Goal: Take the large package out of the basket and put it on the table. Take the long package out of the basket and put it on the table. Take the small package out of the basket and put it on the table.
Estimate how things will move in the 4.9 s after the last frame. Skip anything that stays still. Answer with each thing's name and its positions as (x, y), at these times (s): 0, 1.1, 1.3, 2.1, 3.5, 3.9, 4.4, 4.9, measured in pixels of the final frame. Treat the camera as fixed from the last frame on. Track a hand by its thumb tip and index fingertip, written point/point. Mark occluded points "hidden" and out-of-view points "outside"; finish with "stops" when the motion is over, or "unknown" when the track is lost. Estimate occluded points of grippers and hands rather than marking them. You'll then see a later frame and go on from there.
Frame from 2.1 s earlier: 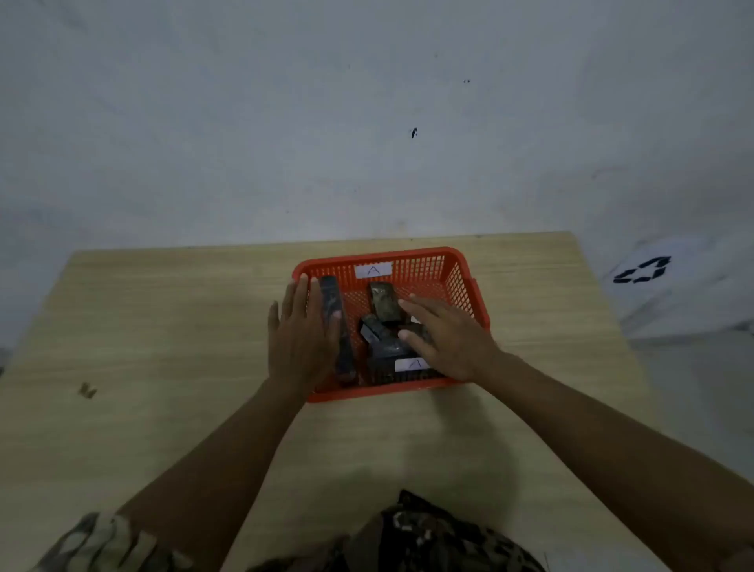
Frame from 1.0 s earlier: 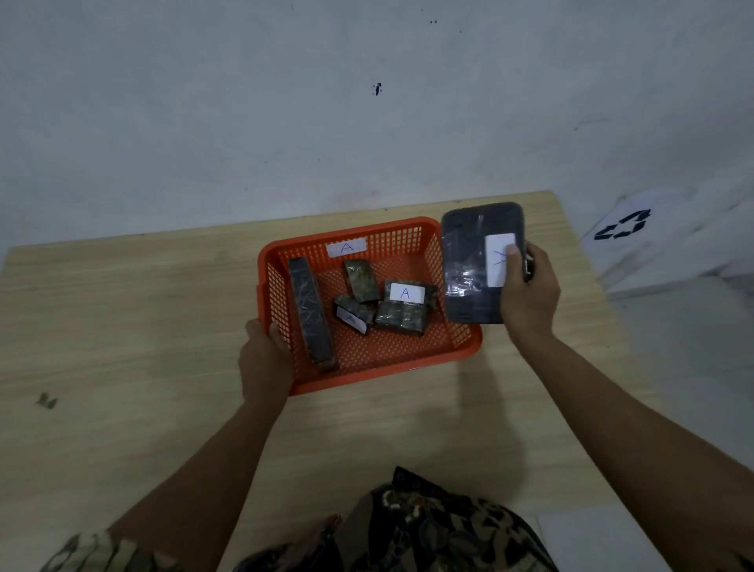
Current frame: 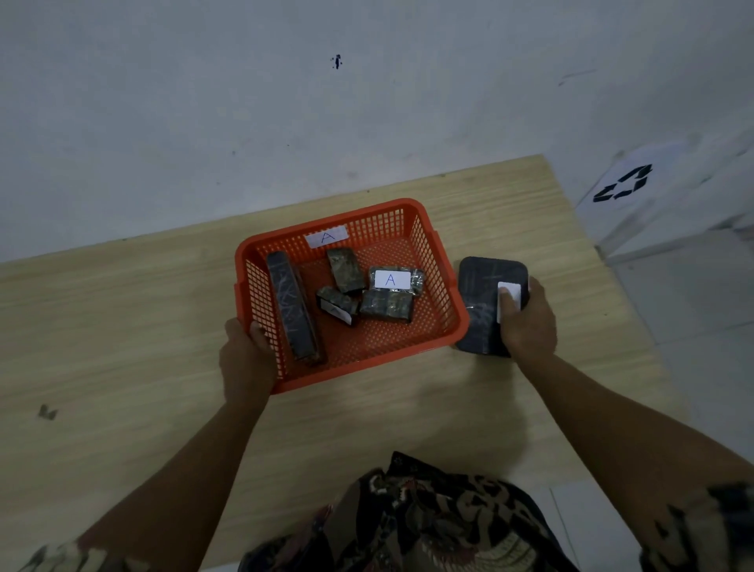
long black package: (293, 307) (287, 301) (299, 295) (390, 182) (324, 212) (333, 211) stops
small dark package with short label: (386, 305) (386, 305) (386, 305) (386, 305) (386, 305) (383, 297) (386, 259) (433, 180)
left hand: (253, 323)/(247, 330) (246, 291)/(242, 291) (246, 292)/(246, 296) (247, 291)/(243, 295) (248, 291)/(246, 293) (248, 290)/(229, 278) (320, 233)/(307, 213) (347, 221)/(336, 228)
right hand: (504, 286)/(524, 279) (277, 321)/(295, 282) (292, 301)/(305, 279) (401, 187)/(410, 161) (337, 185)/(330, 185) (374, 309)/(371, 282) (382, 264)/(377, 241) (424, 179)/(432, 168)

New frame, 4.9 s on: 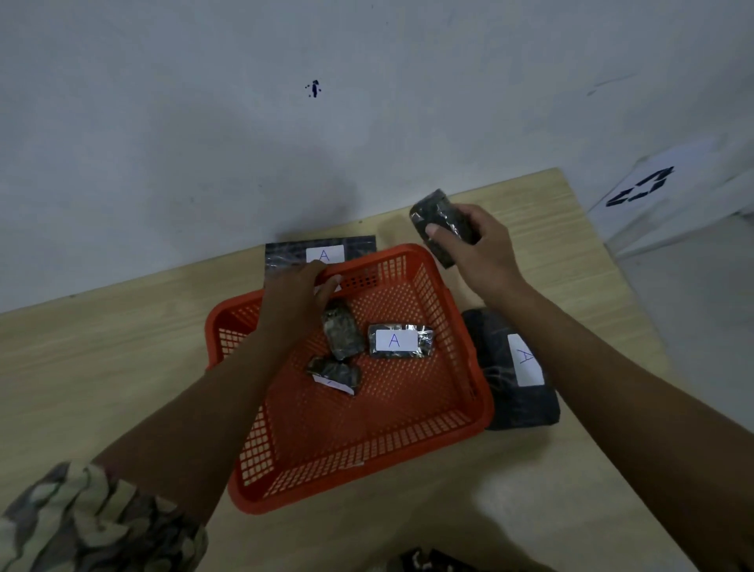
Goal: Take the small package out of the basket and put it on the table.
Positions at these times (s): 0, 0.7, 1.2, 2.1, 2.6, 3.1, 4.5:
small dark package with short label: (443, 226) (449, 247) stops
small shiny wrapped package: (401, 341) (401, 341) (401, 341) (373, 307) (370, 299) stops
small dark wrapped package: (335, 375) (335, 375) (335, 375) (335, 375) (335, 375) (350, 354) (399, 324)
left hand: (338, 275)/(325, 279) (339, 276)/(326, 276) (339, 275)/(326, 275) (318, 283)/(297, 288) stops
right hand: (432, 228)/(441, 212) (446, 244)/(456, 243) (461, 231)/(472, 227) (378, 314)/(364, 286) (344, 350)/(347, 330) (352, 352)/(340, 333) (338, 356)/(342, 327)

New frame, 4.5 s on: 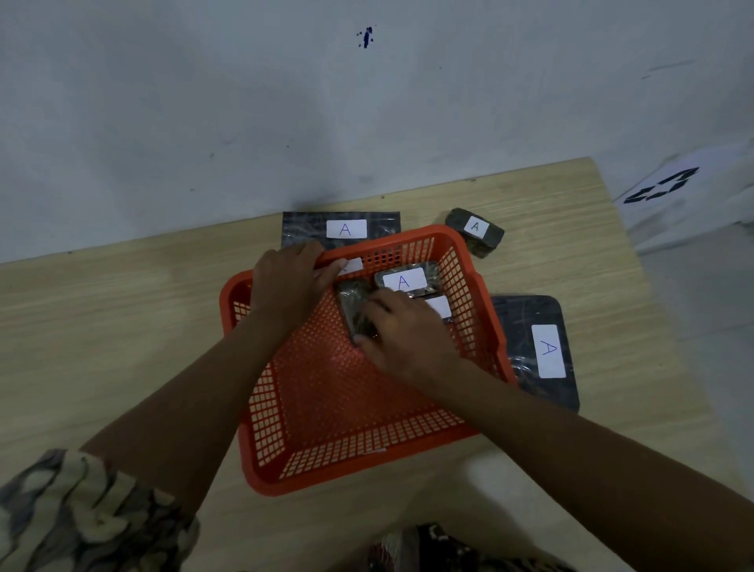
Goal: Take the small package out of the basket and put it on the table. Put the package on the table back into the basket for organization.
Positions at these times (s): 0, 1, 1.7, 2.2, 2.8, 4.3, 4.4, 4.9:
small dark package with short label: (475, 231) (475, 231) (475, 231) (475, 231) (475, 231) (378, 249) (368, 279) (354, 330)
small olive wrapped package: (356, 308) (394, 346) (354, 313) (338, 305) stops
left hand: (342, 260)/(316, 262) (341, 259)/(318, 260) (339, 260)/(325, 266) (323, 265)/(301, 258) (326, 264)/(301, 268) stops
right hand: (361, 336)/(365, 307) (396, 352)/(389, 316) (356, 318)/(349, 296) (351, 318)/(341, 276) (352, 296)/(350, 268) (378, 272)/(380, 221) (369, 299)/(362, 251) (361, 338)/(346, 310)

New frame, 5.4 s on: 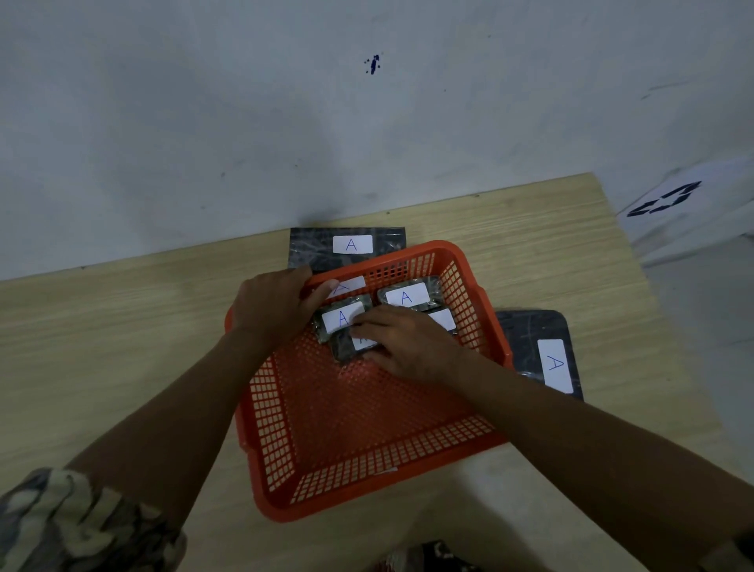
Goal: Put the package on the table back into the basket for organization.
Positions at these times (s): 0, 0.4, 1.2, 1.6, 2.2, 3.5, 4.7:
large flat black package: (541, 357) (541, 357) (541, 357) (541, 357) (541, 357) (541, 357) (641, 508)
long black package: (348, 245) (348, 245) (340, 246) (318, 198) (313, 356) (314, 403) (298, 405)
left hand: (334, 282)/(307, 288) (334, 283)/(307, 289) (335, 282)/(307, 292) (303, 242)/(284, 230) (301, 347)/(287, 339) (302, 403)/(277, 365) (469, 459)/(429, 400)
right hand: (366, 350)/(351, 324) (356, 283)/(359, 269) (364, 262)/(369, 220) (342, 234)/(355, 194) (454, 337)/(461, 308) (499, 341)/(486, 343) (549, 375)/(562, 357)

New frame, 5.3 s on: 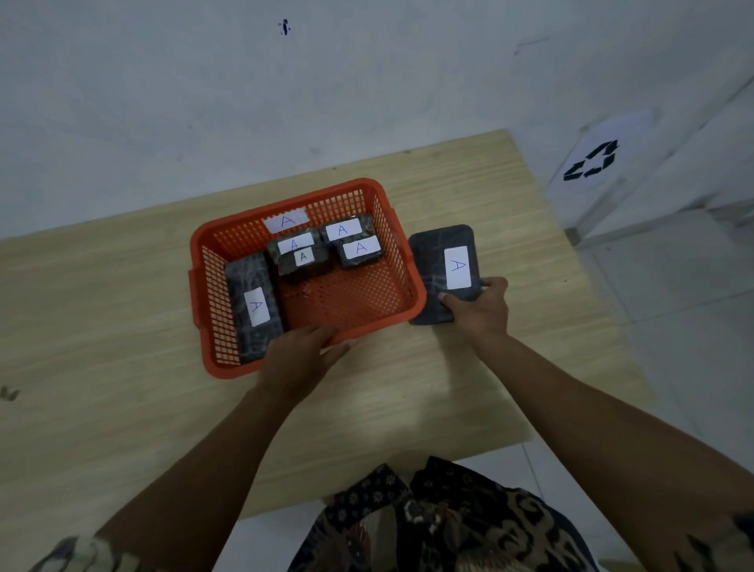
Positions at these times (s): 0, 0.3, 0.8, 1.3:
large flat black package: (445, 272) (425, 193) (324, 282) (326, 300)
left hand: (351, 343)/(331, 344) (346, 344)/(328, 343) (314, 355)/(295, 354) (314, 352)/(299, 352)
right hand: (440, 293)/(476, 282) (443, 219)/(468, 184) (352, 279)/(349, 247) (352, 286)/(339, 263)

